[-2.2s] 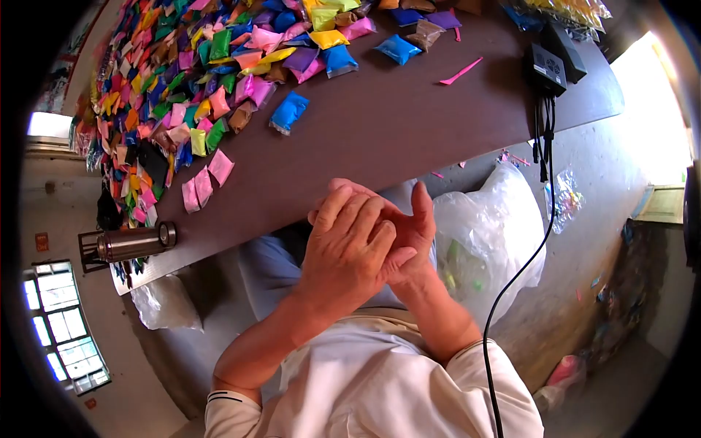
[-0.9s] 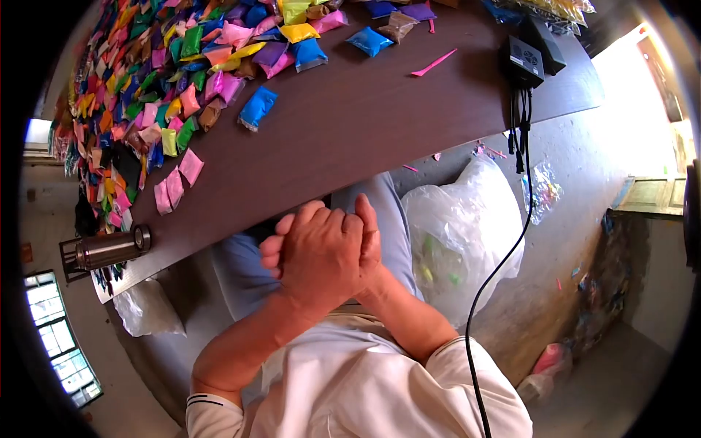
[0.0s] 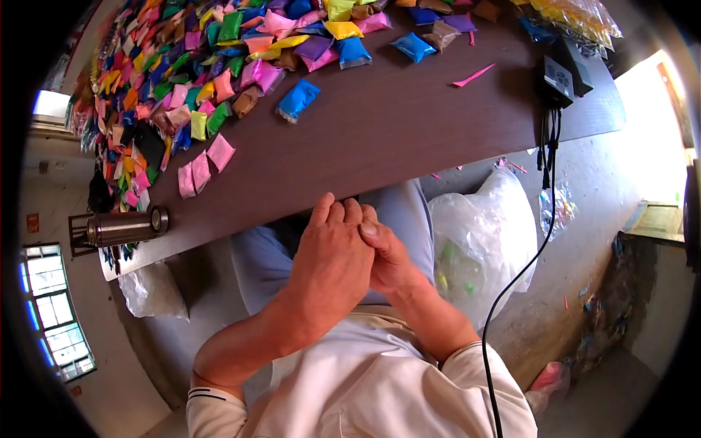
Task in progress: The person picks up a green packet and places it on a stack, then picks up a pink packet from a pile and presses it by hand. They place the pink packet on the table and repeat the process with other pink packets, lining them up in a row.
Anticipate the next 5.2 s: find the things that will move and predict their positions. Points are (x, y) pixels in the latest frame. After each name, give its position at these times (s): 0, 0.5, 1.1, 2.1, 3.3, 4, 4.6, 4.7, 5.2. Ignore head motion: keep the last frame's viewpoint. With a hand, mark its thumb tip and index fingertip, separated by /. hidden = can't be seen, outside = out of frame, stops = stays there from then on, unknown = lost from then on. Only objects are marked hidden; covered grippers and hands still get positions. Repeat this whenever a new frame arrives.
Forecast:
left hand: (361, 240)/(360, 225) (371, 246)/(377, 218) (312, 293)/(321, 242) (308, 249)/(336, 261) (251, 180)/(273, 188) (233, 186)/(251, 193) (230, 193)/(249, 197) (231, 195)/(250, 199) (232, 200)/(248, 203)
right hand: (368, 225)/(331, 214) (369, 235)/(334, 230) (319, 294)/(320, 288) (315, 304)/(319, 298) (310, 156)/(313, 140) (317, 50)/(320, 36) (375, 23)/(376, 20) (359, 13)/(364, 9) (272, 31)/(276, 13)

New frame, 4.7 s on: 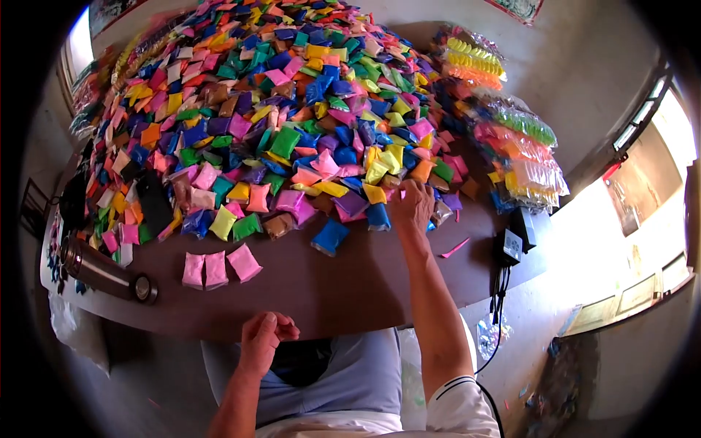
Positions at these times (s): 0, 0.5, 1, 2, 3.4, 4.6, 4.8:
light pink packet: (324, 164) (328, 165) (342, 217) (296, 307) (299, 310) (292, 307) (292, 308)
salmon orange packet: (306, 176) (306, 176) (309, 221) (316, 212) stops
left hand: (270, 313)/(284, 320) (269, 317)/(283, 323) (276, 317)/(290, 324) (285, 325)/(292, 320) stops
right hand: (395, 187)/(399, 184) (325, 173)/(334, 157) (335, 211)/(342, 210) (289, 304)/(287, 296) stops

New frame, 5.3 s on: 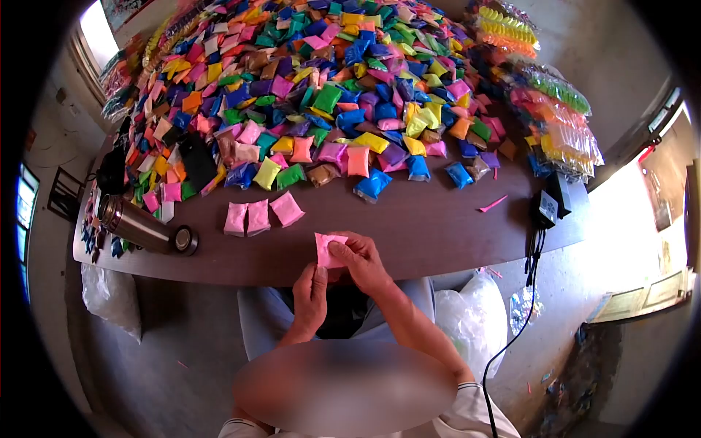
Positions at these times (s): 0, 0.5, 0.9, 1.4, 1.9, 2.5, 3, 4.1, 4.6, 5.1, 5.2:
light pink packet: (331, 250) (318, 242) (332, 249) (334, 251) (324, 251) (330, 253) (320, 247) (332, 253) stops
left hand: (322, 265)/(330, 266) (316, 260)/(325, 262) (319, 264)/(329, 262) (330, 268)/(333, 262) (333, 269)/(336, 263) (334, 271)/(339, 268) (320, 263)/(332, 259) (335, 268)/(338, 265) stops
right hand: (332, 242)/(325, 237) (313, 248)/(332, 237) (345, 245)/(334, 246) (336, 253)/(327, 247) (330, 258)/(323, 247) (328, 257)/(326, 248) (326, 250)/(322, 244) (336, 250)/(329, 253) (338, 247)/(328, 249) (335, 251)/(329, 247) (338, 245)/(329, 242)

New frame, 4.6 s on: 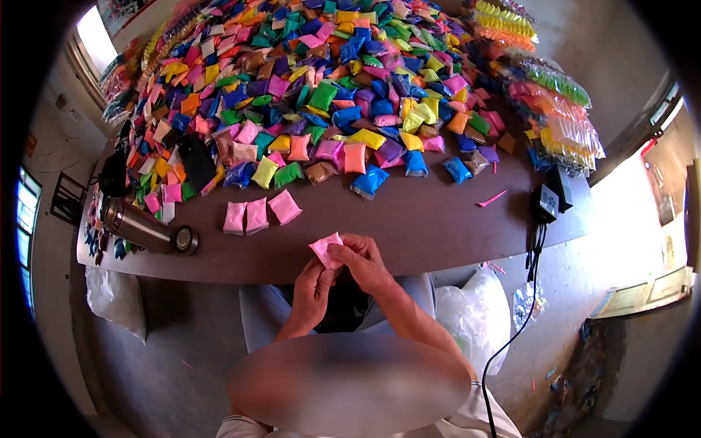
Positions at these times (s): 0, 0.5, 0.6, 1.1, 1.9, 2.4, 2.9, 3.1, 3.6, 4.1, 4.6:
light pink packet: (328, 251) (331, 251) (329, 248) (323, 247) (320, 209) (303, 208) (302, 204) (292, 208) (289, 206) (289, 206) (276, 212)
light pink packet: (285, 207) (285, 207) (285, 207) (285, 207) (285, 207) (279, 209) (277, 209) (272, 210) (263, 210) (253, 210) (253, 210)
left hand: (331, 266)/(335, 262) (333, 267)/(335, 261) (330, 265)/(334, 260) (325, 263)/(332, 257) (326, 264)/(331, 264) (329, 270)/(331, 269) (330, 272)/(332, 270) (331, 274)/(332, 271) (334, 278)/(337, 270) stops
right hand: (333, 243)/(325, 246) (331, 248)/(325, 244) (334, 241)/(325, 238) (329, 244)/(322, 241) (321, 206)/(330, 212) (302, 207)/(315, 201) (296, 208)/(304, 185) (288, 212)/(293, 191) (252, 229)/(241, 211) (236, 224)/(229, 216) (283, 210)/(284, 203)

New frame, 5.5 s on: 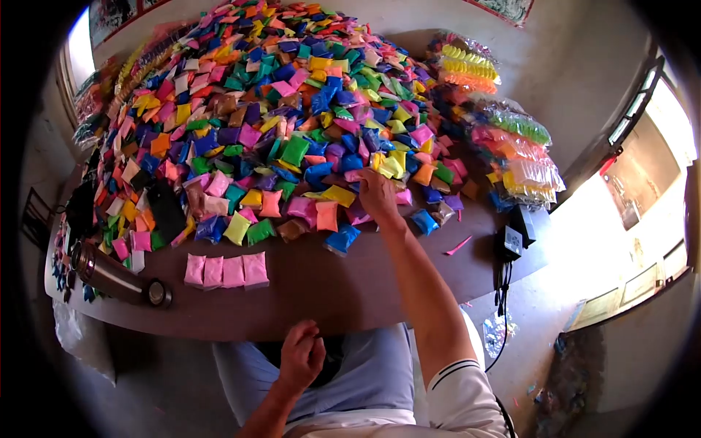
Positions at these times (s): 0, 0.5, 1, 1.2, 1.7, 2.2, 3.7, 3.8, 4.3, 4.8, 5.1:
bright pink packet: (354, 175) (360, 167) (331, 293) (315, 311) stops
left hand: (319, 337)/(317, 335) (318, 336)/(316, 334) (294, 326)/(308, 330) (305, 327)/(312, 324) (311, 333)/(315, 326) (312, 328)/(312, 323) (319, 332)/(316, 323) (319, 332)/(317, 323) (318, 331)/(315, 322) (323, 334)/(318, 323) (318, 332)/(314, 325)
right hand: (364, 178)/(360, 173) (364, 171)/(364, 166) (343, 281)/(331, 263) (317, 314)/(315, 280) (312, 320)/(302, 305) (311, 317)/(307, 314) (318, 313)/(308, 309) (319, 313)/(309, 309) (322, 312)/(311, 309) (312, 315)/(306, 309) (316, 319)/(311, 313)

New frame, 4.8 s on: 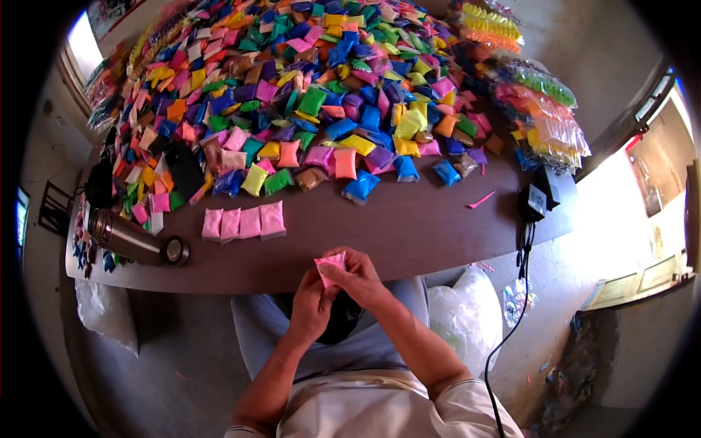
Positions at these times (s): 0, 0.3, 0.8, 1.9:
bright pink packet: (331, 268) (327, 264) (327, 267) (315, 259)
left hand: (337, 283)/(333, 272) (332, 280)/(329, 274) (331, 281)/(330, 273) (318, 274)/(324, 272)
right hand: (326, 263)/(321, 257) (329, 265)/(325, 260) (327, 270)/(324, 269) (311, 259)/(308, 258)

